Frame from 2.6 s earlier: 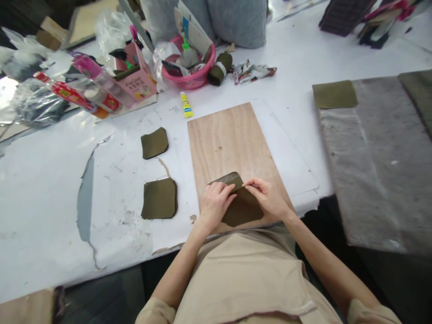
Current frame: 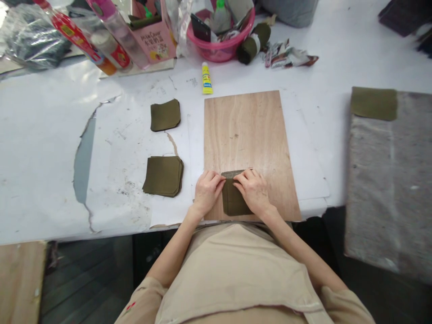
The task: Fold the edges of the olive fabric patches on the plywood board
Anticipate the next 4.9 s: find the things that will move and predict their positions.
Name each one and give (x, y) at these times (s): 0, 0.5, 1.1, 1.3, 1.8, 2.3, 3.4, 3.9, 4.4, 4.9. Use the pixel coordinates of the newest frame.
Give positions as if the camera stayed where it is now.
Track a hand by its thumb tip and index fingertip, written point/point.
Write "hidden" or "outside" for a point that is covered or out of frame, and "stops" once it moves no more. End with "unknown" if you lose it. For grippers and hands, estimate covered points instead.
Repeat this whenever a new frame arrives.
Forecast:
right hand: (236, 183)/(236, 182) (235, 182)/(234, 179) (235, 182)/(235, 182) (235, 182)/(235, 182) (238, 182)/(237, 180) (231, 184)/(231, 180) (245, 182)/(245, 174) (235, 180)/(233, 180) (236, 179)/(232, 179) (236, 180)/(230, 178)

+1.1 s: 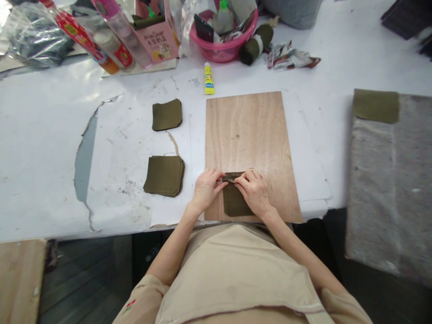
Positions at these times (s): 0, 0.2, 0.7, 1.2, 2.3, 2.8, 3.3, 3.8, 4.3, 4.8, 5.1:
right hand: (236, 183)/(236, 183) (236, 182)/(236, 183) (239, 183)/(238, 180) (232, 185)/(232, 180) (246, 183)/(246, 175) (236, 181)/(234, 180) (238, 179)/(233, 180) stops

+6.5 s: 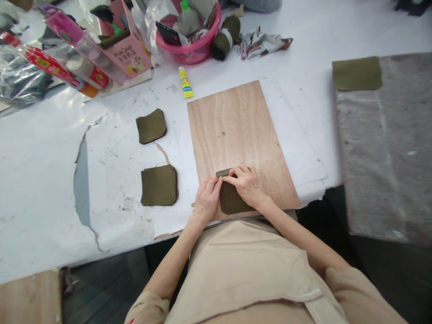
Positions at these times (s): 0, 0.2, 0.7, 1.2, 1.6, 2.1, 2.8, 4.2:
left hand: (219, 187)/(224, 178) (220, 188)/(224, 178) (219, 188)/(225, 177) (220, 189)/(227, 178) (220, 189)/(229, 177) (222, 187)/(232, 176) (226, 187)/(238, 175) (232, 184)/(245, 174)
right hand: (227, 180)/(224, 179) (230, 178)/(227, 178) (234, 178)/(229, 178) (238, 177)/(232, 177) (239, 177)/(233, 177) (245, 176)/(238, 175) (251, 174)/(246, 174) (255, 174)/(250, 175)

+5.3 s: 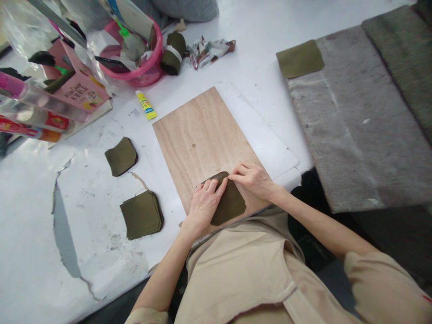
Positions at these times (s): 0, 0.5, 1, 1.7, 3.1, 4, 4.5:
olive fabric patch: (225, 199) (225, 198) (224, 199) (219, 200) (216, 202) (147, 211) (148, 211)
left hand: (216, 192)/(226, 178) (216, 191)/(228, 177) (219, 191)/(229, 177) (192, 204)/(197, 195) (204, 195)/(208, 193) (125, 222)/(125, 215) (137, 213)/(125, 206)
right hand: (235, 179)/(228, 178) (237, 177)/(229, 176) (237, 178)/(229, 176) (238, 176)/(230, 177) (219, 181)/(218, 181) (220, 186)/(220, 181) (219, 191)/(217, 187)

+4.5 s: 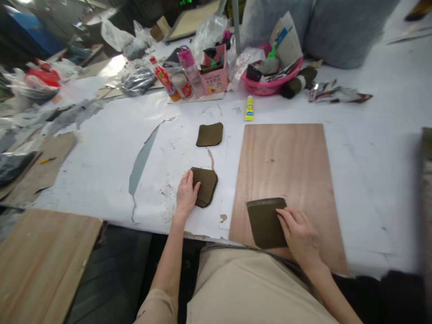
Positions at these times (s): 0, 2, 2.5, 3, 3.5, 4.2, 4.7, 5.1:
olive fabric patch: (268, 223) (279, 231) (277, 231) (276, 231) (272, 229) stops
left hand: (197, 182)/(193, 171) (259, 222)/(264, 215) (259, 222)/(258, 216) (255, 218)/(254, 218) (254, 215)/(253, 215) (257, 211)/(256, 206) stops

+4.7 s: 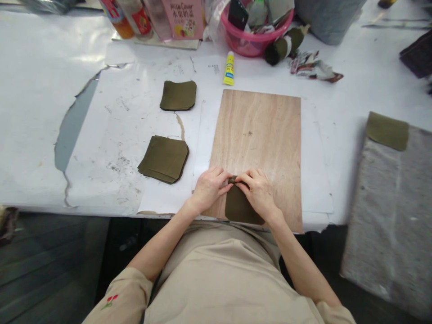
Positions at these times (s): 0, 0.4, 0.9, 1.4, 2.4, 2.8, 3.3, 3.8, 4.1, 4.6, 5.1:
right hand: (237, 183)/(236, 182) (238, 183)/(236, 184) (239, 183)/(237, 184) (239, 183)/(236, 180) (268, 185)/(277, 189) (243, 185)/(242, 179) (243, 184)/(241, 181) (247, 182)/(240, 182) (246, 183)/(239, 181) stops

